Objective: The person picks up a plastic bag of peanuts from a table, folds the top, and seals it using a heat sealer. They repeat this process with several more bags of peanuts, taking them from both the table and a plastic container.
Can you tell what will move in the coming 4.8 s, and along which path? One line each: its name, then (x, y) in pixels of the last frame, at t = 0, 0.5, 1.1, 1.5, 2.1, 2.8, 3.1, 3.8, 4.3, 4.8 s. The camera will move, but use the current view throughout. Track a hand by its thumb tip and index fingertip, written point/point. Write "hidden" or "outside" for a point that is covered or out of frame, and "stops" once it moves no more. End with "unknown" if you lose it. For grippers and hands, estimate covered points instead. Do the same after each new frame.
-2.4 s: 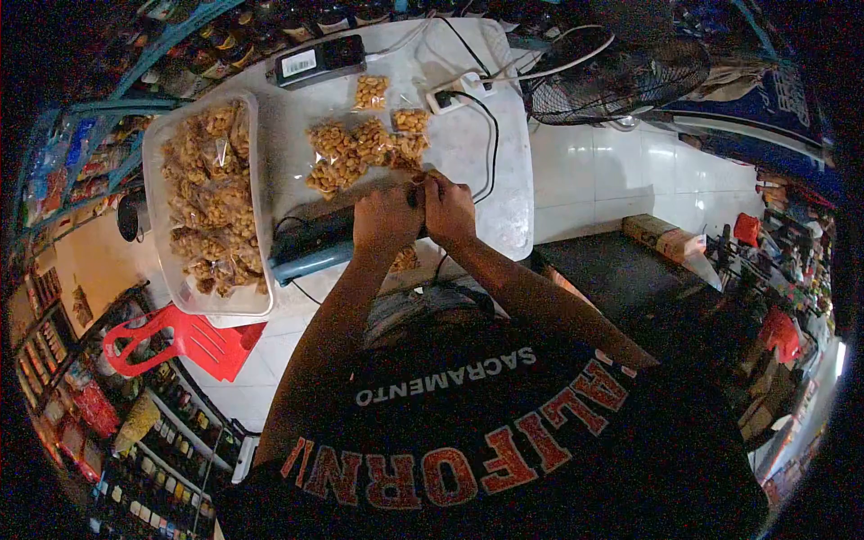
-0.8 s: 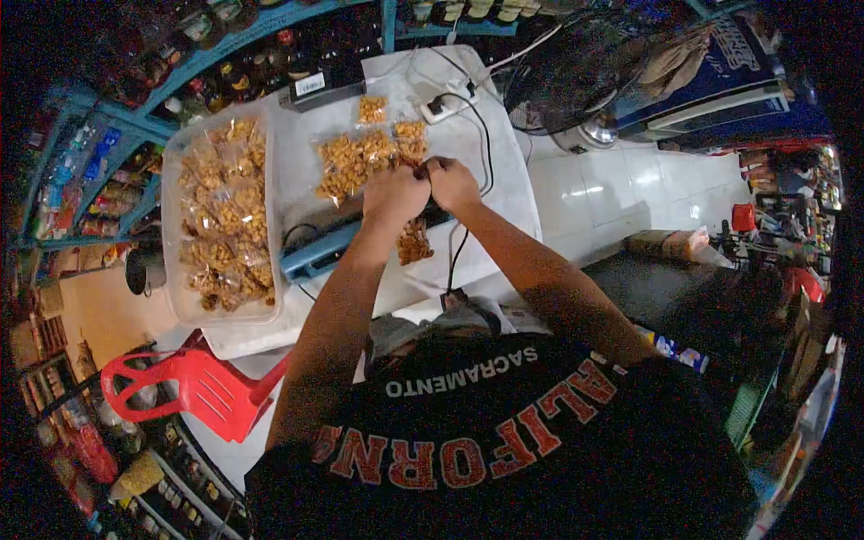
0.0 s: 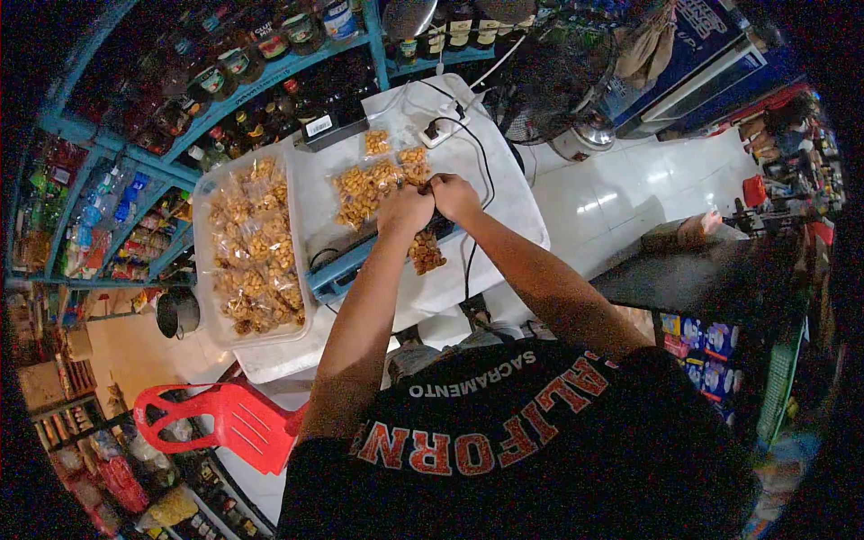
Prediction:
small clear bag of peanuts: (427, 252) (427, 252) (427, 252) (427, 252) (425, 250) (421, 242) (419, 239) (421, 241) (431, 233) (553, 235)
blue heat sealer with black handle: (370, 252) (367, 255) (367, 255) (400, 241) (401, 246) stops
left hand: (424, 195)/(412, 197) (423, 195)/(412, 198) (425, 195)/(414, 198) (432, 188)/(418, 194) (425, 207)/(410, 202) (416, 229)/(405, 204) (379, 218)/(384, 204) (381, 223)/(390, 218) (395, 204)/(399, 203) (413, 201)/(411, 185)
right hand: (433, 183)/(437, 187) (434, 180)/(436, 183) (435, 179)/(437, 181) (482, 205)/(488, 194) (435, 253)/(429, 259) (424, 252)/(426, 247) (427, 252)/(430, 244) (428, 250)/(428, 245) (435, 242)/(441, 237) (559, 248)/(551, 236)

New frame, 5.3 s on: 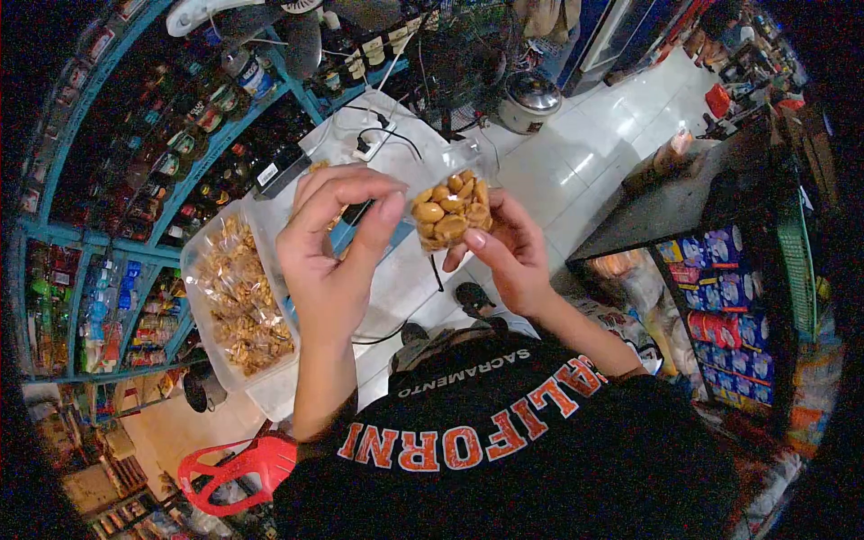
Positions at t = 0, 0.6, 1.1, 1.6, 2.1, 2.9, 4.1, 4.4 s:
small clear bag of peanuts: (451, 205) (377, 249) (361, 248) (309, 204) (294, 226) (284, 243) stops
left hand: (400, 204)/(393, 187) (339, 240)/(338, 241) (375, 302)/(339, 272) (322, 238)/(300, 217) (276, 207)/(260, 200) (266, 321)/(311, 279) (268, 328)/(262, 315) (265, 329)/(264, 315)
right hand: (466, 234)/(455, 202) (399, 247)/(384, 215) (369, 231)/(354, 215) (373, 228)/(350, 196) (442, 187)/(429, 171) (312, 358)/(278, 318) (372, 258)/(364, 240) (372, 258)/(365, 241)

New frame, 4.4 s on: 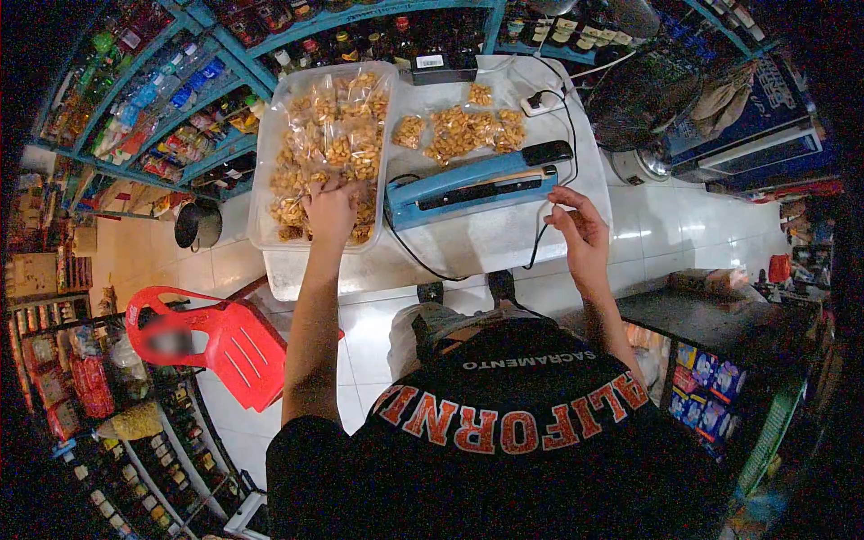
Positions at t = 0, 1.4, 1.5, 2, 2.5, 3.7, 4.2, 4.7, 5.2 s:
small clear bag of peanuts: hidden (345, 149) (348, 149) (556, 249) (566, 250) (569, 266) (565, 251) (559, 241) (554, 231)
left hand: (346, 201)/(355, 186) (351, 139)/(350, 135) (355, 136)/(355, 131) (545, 238)/(546, 228) (551, 249)/(556, 236) (555, 246)/(553, 230) (556, 237)/(556, 226) (544, 223)/(544, 213) (538, 213)/(535, 201)
right hand: (557, 209)/(554, 189) (574, 224)/(574, 204) (569, 223)/(570, 201) (567, 240)/(562, 232) (566, 247)/(565, 233) (577, 243)/(569, 244) (574, 229)/(561, 224) (569, 226)/(559, 223) (564, 215)/(556, 211)

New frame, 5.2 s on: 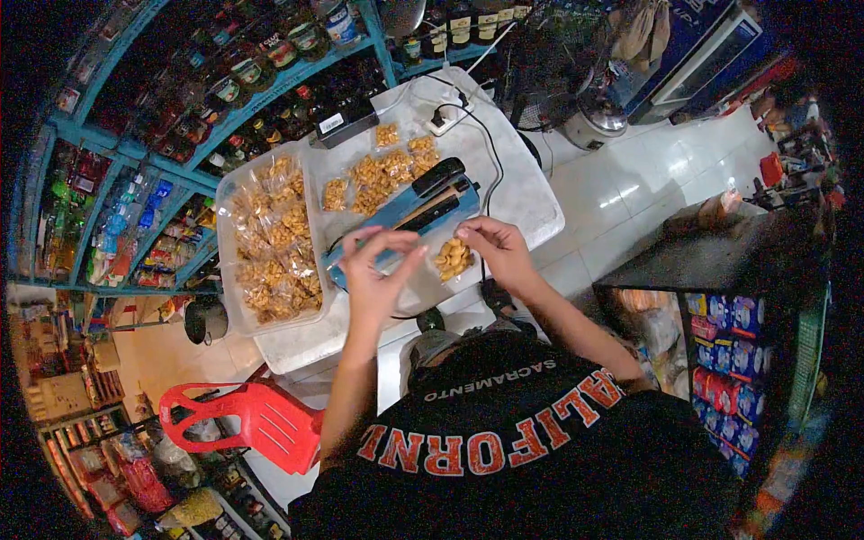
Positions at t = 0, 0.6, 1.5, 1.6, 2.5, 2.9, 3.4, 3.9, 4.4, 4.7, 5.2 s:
small clear bag of peanuts: (452, 256) (441, 219) stops
blue heat sealer with black handle: (404, 217) (404, 217) (404, 217) (404, 217) (401, 222) (402, 224) (401, 226) (402, 227) (404, 228) (364, 244) (364, 244)
left hand: (420, 250)/(413, 240) (405, 193)/(409, 189) (409, 195)/(411, 186) (408, 195)/(408, 187) (408, 195)/(409, 189) (404, 198)/(401, 200) (405, 199)/(404, 196) (406, 201)/(405, 200) (434, 158)/(425, 160) (434, 172)/(432, 157) (434, 167)/(426, 168)
right hand: (462, 235)/(456, 234) (447, 205)/(448, 206) (451, 200)/(466, 198) (450, 199)/(465, 199) (415, 138)/(428, 113) (430, 144)/(437, 125) (439, 147)/(442, 133) (444, 152)/(444, 142) (442, 159)/(448, 162) (444, 157)/(448, 157) (434, 158)/(441, 158)

